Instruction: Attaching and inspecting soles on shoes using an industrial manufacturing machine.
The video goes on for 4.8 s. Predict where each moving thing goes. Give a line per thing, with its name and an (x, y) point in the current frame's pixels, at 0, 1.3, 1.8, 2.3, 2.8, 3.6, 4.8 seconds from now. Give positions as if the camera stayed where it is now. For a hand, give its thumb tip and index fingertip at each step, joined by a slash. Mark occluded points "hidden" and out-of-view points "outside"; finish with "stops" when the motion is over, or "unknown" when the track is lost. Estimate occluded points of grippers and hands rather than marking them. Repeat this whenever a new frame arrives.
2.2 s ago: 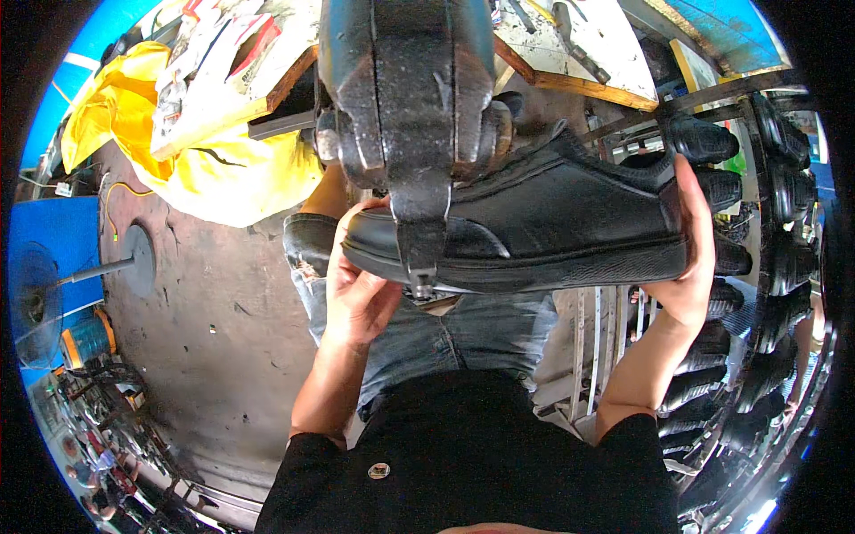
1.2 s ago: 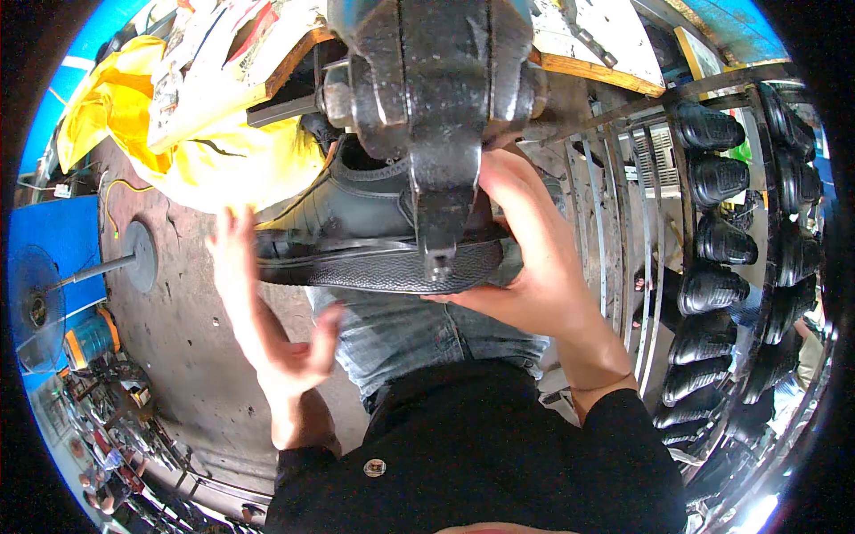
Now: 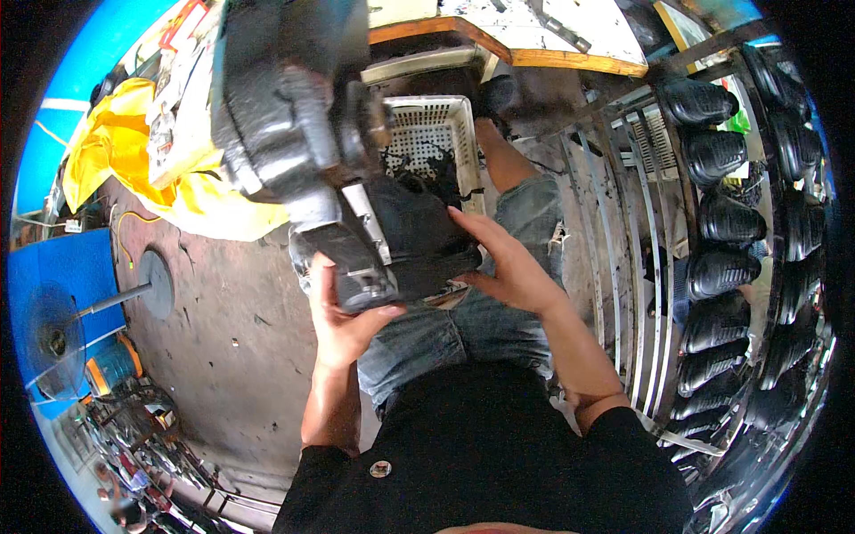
black leather shoe: (417, 243) (447, 236) (513, 219) (423, 236) (352, 251) (402, 272) (466, 263)
left hand: (402, 310)/(348, 249) (423, 307)/(390, 248) (441, 292)/(415, 245) (340, 320)/(324, 269) (299, 319)/(286, 261) (393, 346)/(385, 322) (391, 200)/(387, 175)
right hand: (465, 281)/(451, 211) (527, 273)/(520, 202) (619, 286)/(640, 172) (515, 282)/(503, 161) (458, 246)/(458, 220) (449, 184)/(432, 191) (476, 277)/(499, 195)

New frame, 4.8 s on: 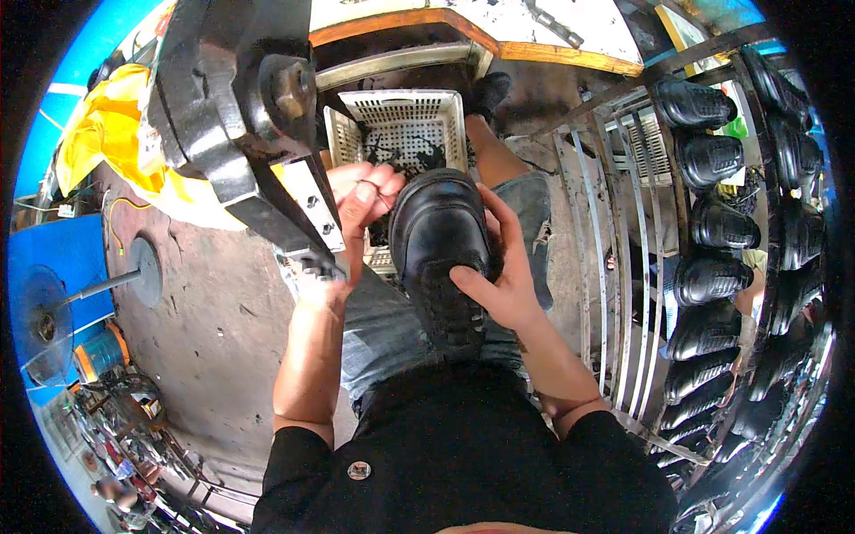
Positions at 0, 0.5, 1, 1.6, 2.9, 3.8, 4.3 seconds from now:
black leather shoe: (444, 256) (451, 257) (402, 272) (398, 221) (425, 192) (410, 203) (466, 209)
left hand: (368, 188)/(366, 163) (302, 159)/(324, 131) (379, 302)/(384, 211) (393, 280)/(365, 194) (334, 271)/(309, 207) (333, 280)/(290, 204) (369, 279)/(330, 188)
right hand: (453, 271)/(481, 188) (462, 267)/(481, 186) (419, 251)/(422, 228) (425, 256)/(430, 191) (492, 217)/(409, 188) (475, 231)/(502, 168) (538, 241)/(575, 158)

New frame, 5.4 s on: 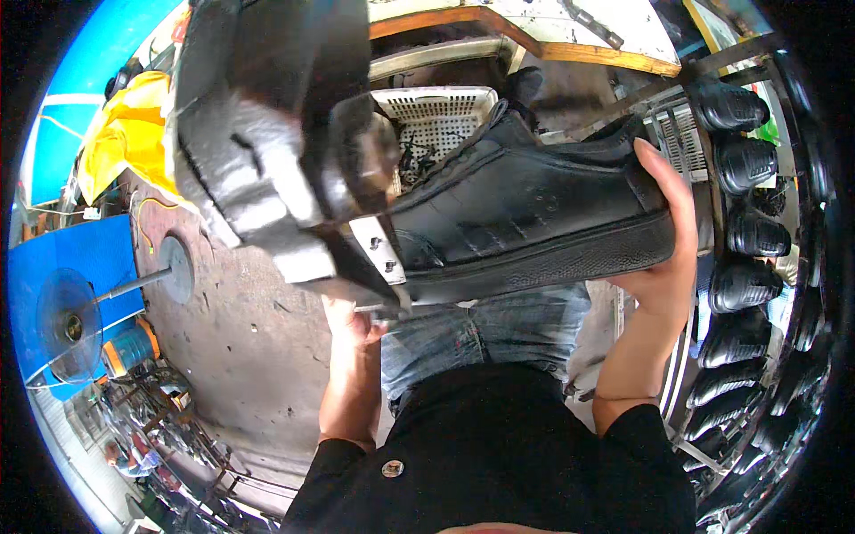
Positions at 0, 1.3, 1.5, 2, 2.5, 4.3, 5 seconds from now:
black leather shoe: (521, 214) (478, 284) (501, 293) (582, 356) outside hidden hidden
black leather shoe: hidden hidden hidden hidden (733, 527) (535, 248) (482, 263)
left hand: (344, 280)/(335, 218) (472, 311)/(447, 243) (481, 313)/(464, 237) (548, 361)/(572, 326) (549, 327)/(572, 313) (462, 335)/(385, 214) (340, 308)/(287, 220)
right hand: (575, 270)/(637, 146) (488, 311)/(505, 248) (512, 320)/(537, 255) (564, 379)/(623, 322) outside (645, 253)/(642, 197) (583, 253)/(613, 173)

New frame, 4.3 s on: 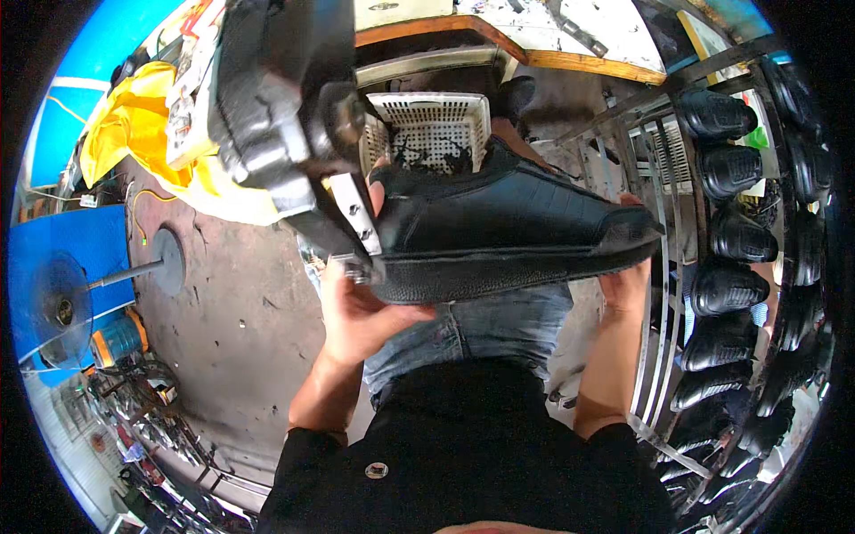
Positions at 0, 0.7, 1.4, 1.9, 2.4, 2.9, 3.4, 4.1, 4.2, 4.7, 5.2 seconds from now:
black leather shoe: (501, 230) (411, 204) (395, 227) (391, 234) (412, 224) (451, 203) (449, 190) (349, 239) (336, 241) (352, 254) (401, 235)
left hand: (436, 319)/(368, 202) (322, 289)/(279, 207) (270, 305)/(233, 226) (395, 274)/(376, 204) (394, 298)/(370, 225) (383, 285)/(366, 209) (358, 272)/(355, 215) (268, 281)/(275, 249) (250, 280)/(244, 253) (382, 293)/(343, 197) (407, 311)/(348, 214)
right hand: (621, 249)/(620, 197) (554, 243)/(585, 168) (445, 265)/(462, 184) (407, 277)/(408, 197) (440, 268)/(458, 176) (526, 248)/(531, 163) (587, 248)/(605, 126) (483, 301)/(515, 161) (454, 304)/(480, 169) (412, 298)/(396, 178) (451, 279)/(460, 200)

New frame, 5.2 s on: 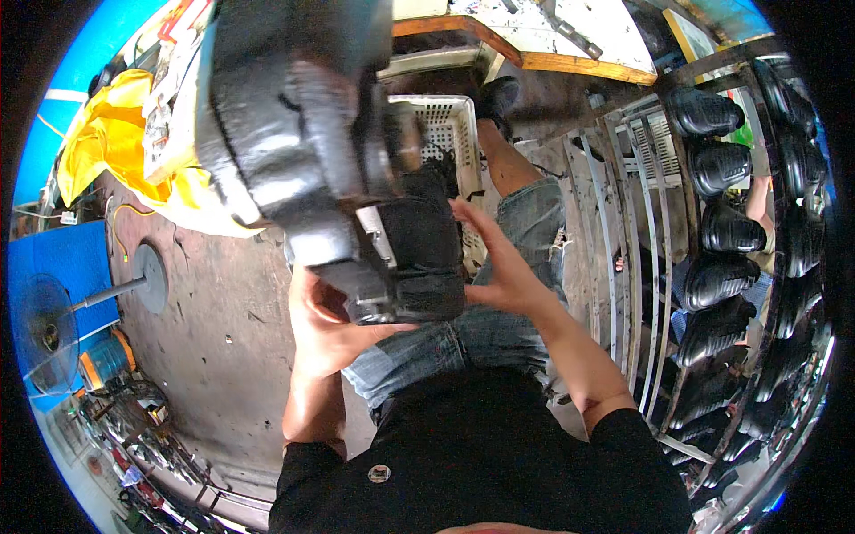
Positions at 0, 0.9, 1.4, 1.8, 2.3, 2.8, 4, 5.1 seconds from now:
black leather shoe: (412, 254) (497, 241) (718, 530) (719, 511) (721, 507) (721, 507) hidden hidden
black leather shoe: hidden hidden hidden hidden (698, 519) outside (540, 245) (365, 240)
left hand: (414, 329)/(345, 229) (397, 276)/(373, 223) (472, 261)/(481, 243) (482, 290)/(493, 270) (476, 288)/(486, 270) (503, 309)/(517, 291) (434, 317)/(361, 211) (253, 312)/(223, 243)
right hand: (452, 290)/(458, 208) (576, 306)/(590, 231) (668, 523)/(675, 532) (694, 499)/(715, 496) (690, 525)/(701, 525) unknown

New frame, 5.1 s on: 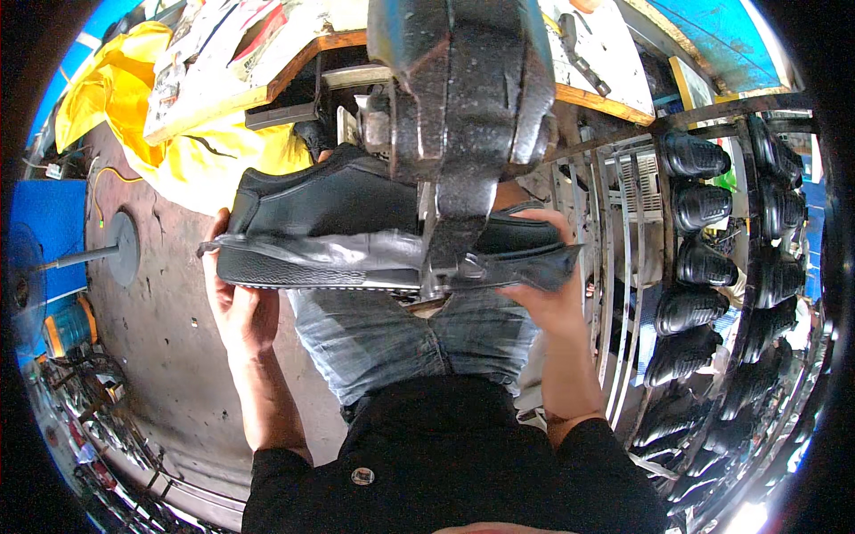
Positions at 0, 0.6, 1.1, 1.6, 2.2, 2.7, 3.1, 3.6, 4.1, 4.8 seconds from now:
black leather shoe: (381, 230) (392, 245) (421, 263) (452, 242) (510, 225) (404, 249) (388, 251) (421, 264) (417, 254) (492, 241)
left hand: (250, 288)/(223, 213) (402, 309)/(339, 193) (420, 306)/(404, 229) (421, 309)/(397, 219) (346, 285)/(328, 222) (268, 270)/(266, 222) (342, 310)/(248, 220) (382, 294)/(380, 221) (406, 318)/(368, 250) (419, 311)/(397, 268)
right hand: (494, 295)/(519, 215) (435, 290)/(450, 218) (437, 297)/(443, 214) (485, 276)/(477, 201) (568, 266)/(610, 163) (516, 301)/(553, 187) (454, 301)/(478, 181) (432, 309)/(447, 179) (423, 304)/(448, 213) (569, 296)/(592, 211)

